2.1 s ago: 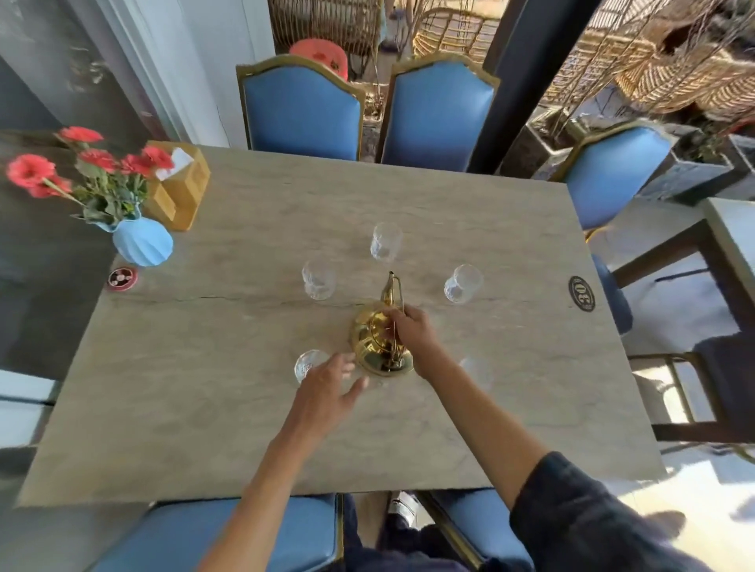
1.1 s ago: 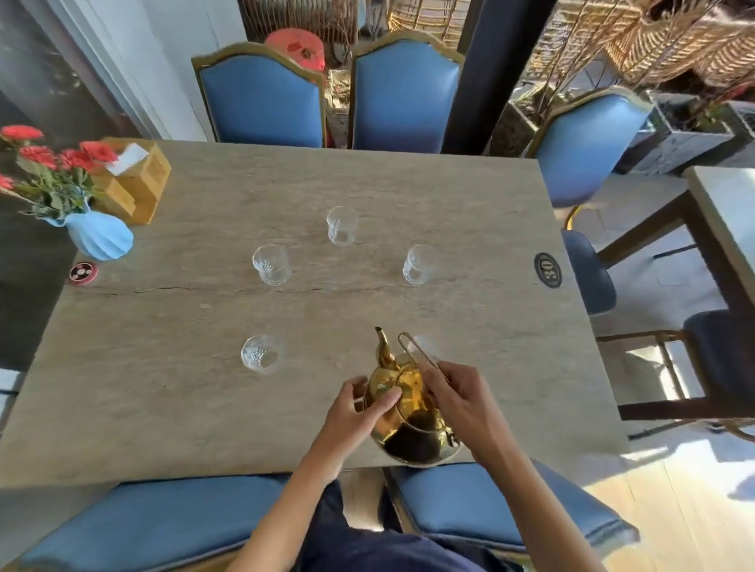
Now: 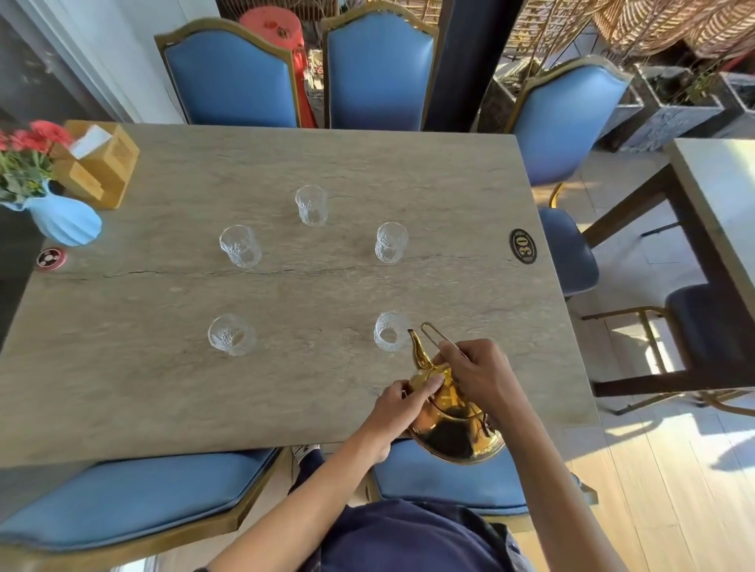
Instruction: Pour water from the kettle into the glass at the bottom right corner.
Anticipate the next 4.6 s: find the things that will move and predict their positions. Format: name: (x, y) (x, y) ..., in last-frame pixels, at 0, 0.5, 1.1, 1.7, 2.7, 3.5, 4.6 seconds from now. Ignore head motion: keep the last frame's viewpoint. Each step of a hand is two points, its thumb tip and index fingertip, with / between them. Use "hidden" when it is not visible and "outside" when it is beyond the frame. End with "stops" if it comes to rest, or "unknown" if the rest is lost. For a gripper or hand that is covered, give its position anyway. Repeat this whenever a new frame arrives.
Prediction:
left hand: (445, 376)/(430, 392) (443, 375)/(434, 397) (438, 367)/(434, 393) (441, 368)/(437, 395) (447, 370)/(442, 399) (444, 375)/(442, 406) (444, 376)/(440, 407)

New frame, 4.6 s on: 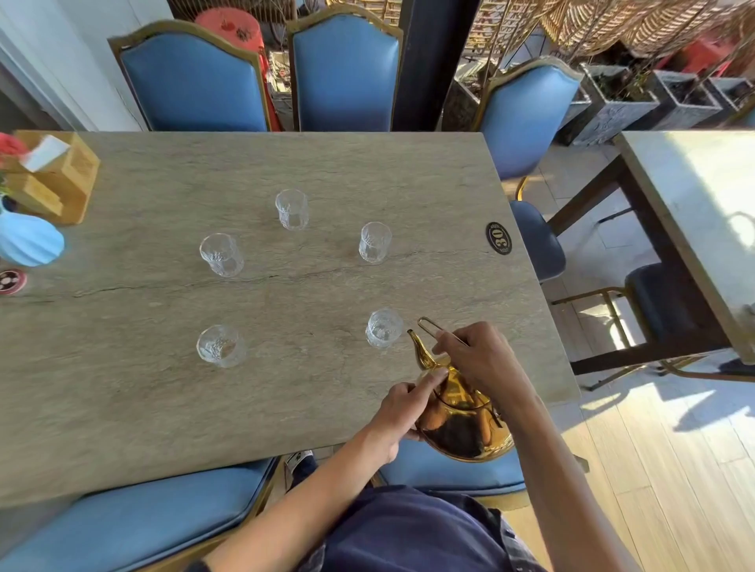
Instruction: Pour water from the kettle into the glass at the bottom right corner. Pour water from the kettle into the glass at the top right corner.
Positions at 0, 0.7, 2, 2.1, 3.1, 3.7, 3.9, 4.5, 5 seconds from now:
golden kettle: (461, 414) (437, 391) (418, 276) (418, 276) (422, 275) stops
left hand: (445, 366)/(441, 397) (435, 352)/(419, 367) (406, 232)/(404, 278) (405, 234)/(403, 281) (409, 227)/(404, 279) (412, 237)/(410, 279) stops
right hand: (439, 329)/(435, 355) (438, 323)/(429, 351) (406, 201)/(403, 224) (404, 201)/(402, 224) (409, 197)/(406, 219) (412, 202)/(412, 224) stops

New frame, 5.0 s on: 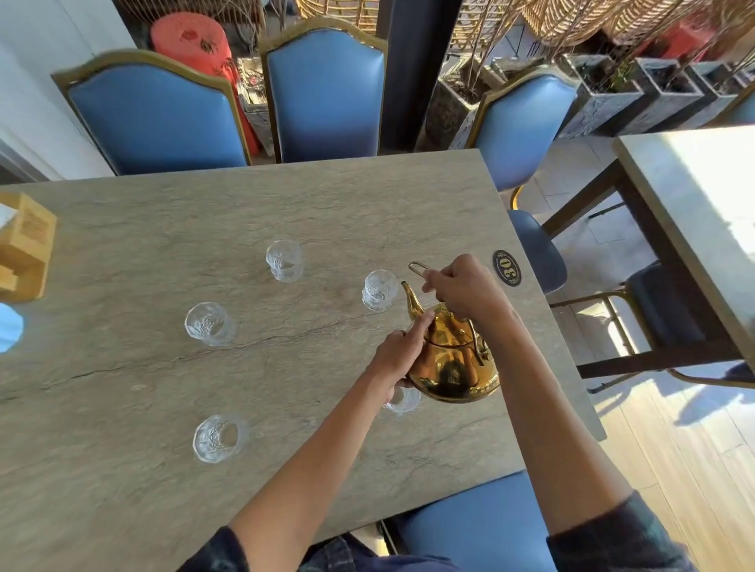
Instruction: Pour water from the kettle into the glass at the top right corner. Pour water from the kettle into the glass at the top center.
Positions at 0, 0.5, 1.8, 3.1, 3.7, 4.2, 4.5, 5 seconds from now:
golden kettle: (451, 354) (450, 353) (444, 347) (339, 302) (344, 299) (350, 295) stops
left hand: (433, 307)/(430, 346) (431, 303)/(429, 344) (433, 299)/(424, 332) (312, 265)/(323, 299) (315, 262)/(331, 298) (319, 257)/(334, 290) stops
right hand: (428, 270)/(429, 294) (426, 269)/(432, 294) (431, 268)/(424, 290) (302, 231)/(309, 242) (303, 229)/(312, 239) (306, 221)/(314, 229) (307, 219)/(317, 226) (300, 214)/(312, 221)

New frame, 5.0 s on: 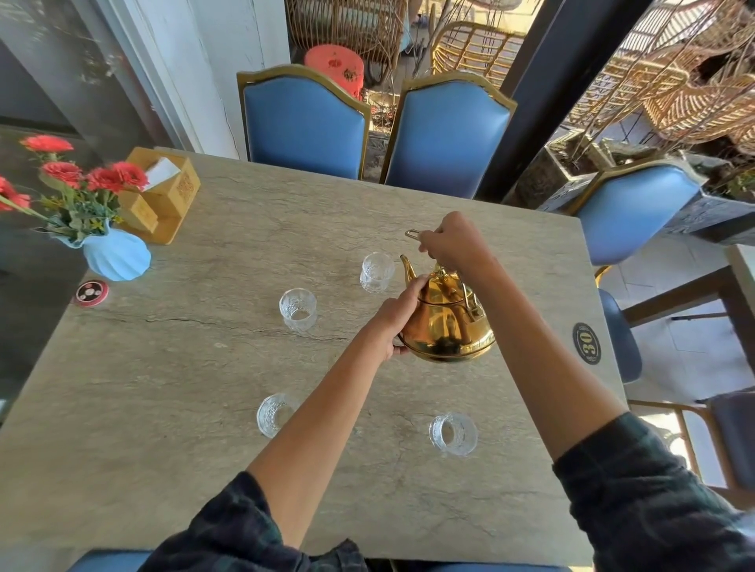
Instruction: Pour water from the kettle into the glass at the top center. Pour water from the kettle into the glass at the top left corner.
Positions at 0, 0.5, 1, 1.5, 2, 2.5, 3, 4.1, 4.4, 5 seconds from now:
golden kettle: (445, 317) (446, 317) (445, 317) (446, 315) (447, 315) (444, 316) (437, 312) (357, 370) stops
left hand: (427, 273)/(427, 308) (428, 272)/(431, 307) (429, 272)/(431, 308) (429, 272)/(429, 307) (430, 271)/(434, 307) (427, 273)/(430, 308) (426, 267)/(423, 297) (335, 328)/(332, 352) (329, 326)/(333, 355) (326, 328)/(333, 357)
right hand: (422, 234)/(429, 243) (424, 232)/(429, 241) (424, 233)/(429, 242) (423, 232)/(428, 240) (425, 233)/(430, 242) (421, 235)/(427, 244) (424, 232)/(430, 249) (328, 288)/(337, 303) (323, 286)/(336, 298) (312, 284)/(323, 291)

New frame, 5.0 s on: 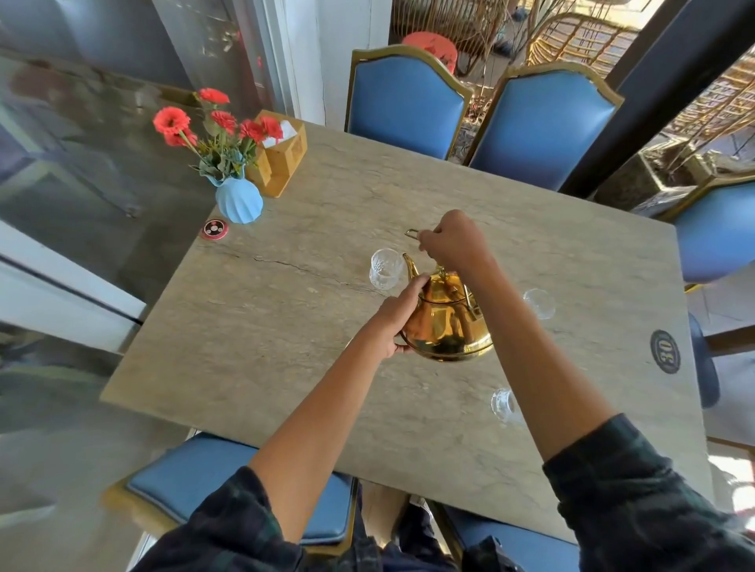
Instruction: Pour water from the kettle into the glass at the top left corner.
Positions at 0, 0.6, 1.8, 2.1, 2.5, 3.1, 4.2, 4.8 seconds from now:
golden kettle: (446, 316) (450, 310) (456, 307) (457, 305) (458, 307) (458, 305) (435, 309) (435, 380)
left hand: (430, 275)/(427, 306) (434, 266)/(434, 300) (437, 264)/(437, 298) (439, 263)/(437, 297) (440, 264)/(437, 297) (441, 262)/(439, 296) (424, 265)/(420, 296) (421, 338)/(406, 352)
right hand: (423, 234)/(429, 244) (428, 224)/(436, 235) (430, 221)/(438, 232) (430, 218)/(439, 230) (429, 218)/(439, 230) (433, 217)/(442, 228) (423, 234)/(430, 252) (420, 307)/(425, 327)

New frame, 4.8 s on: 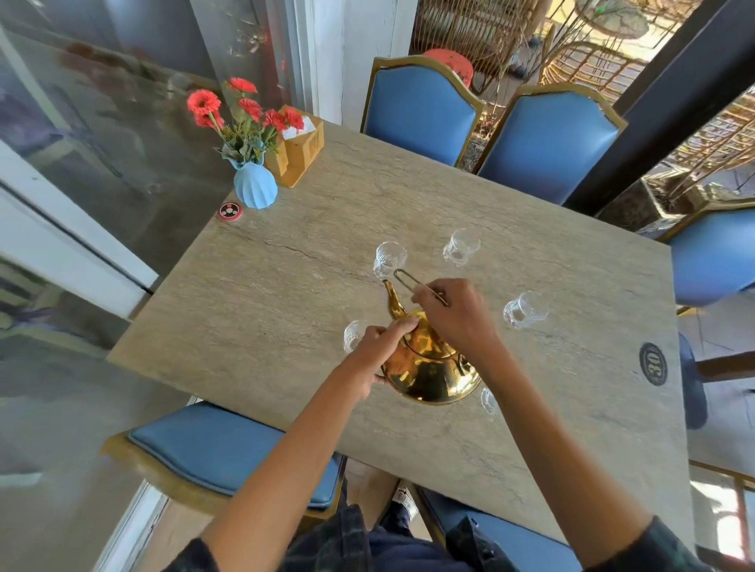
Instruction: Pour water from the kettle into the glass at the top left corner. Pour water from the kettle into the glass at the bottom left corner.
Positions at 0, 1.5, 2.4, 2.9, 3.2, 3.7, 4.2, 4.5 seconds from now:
golden kettle: (429, 359) (453, 406) stops
left hand: (419, 317)/(403, 336) (426, 360)/(425, 384) stops
right hand: (420, 286)/(423, 307) (411, 321)/(427, 338) (409, 327)/(433, 346) (409, 325)/(430, 345) (409, 324)/(429, 344) (409, 324)/(434, 346) (405, 324)/(425, 345) (404, 325)/(425, 345)

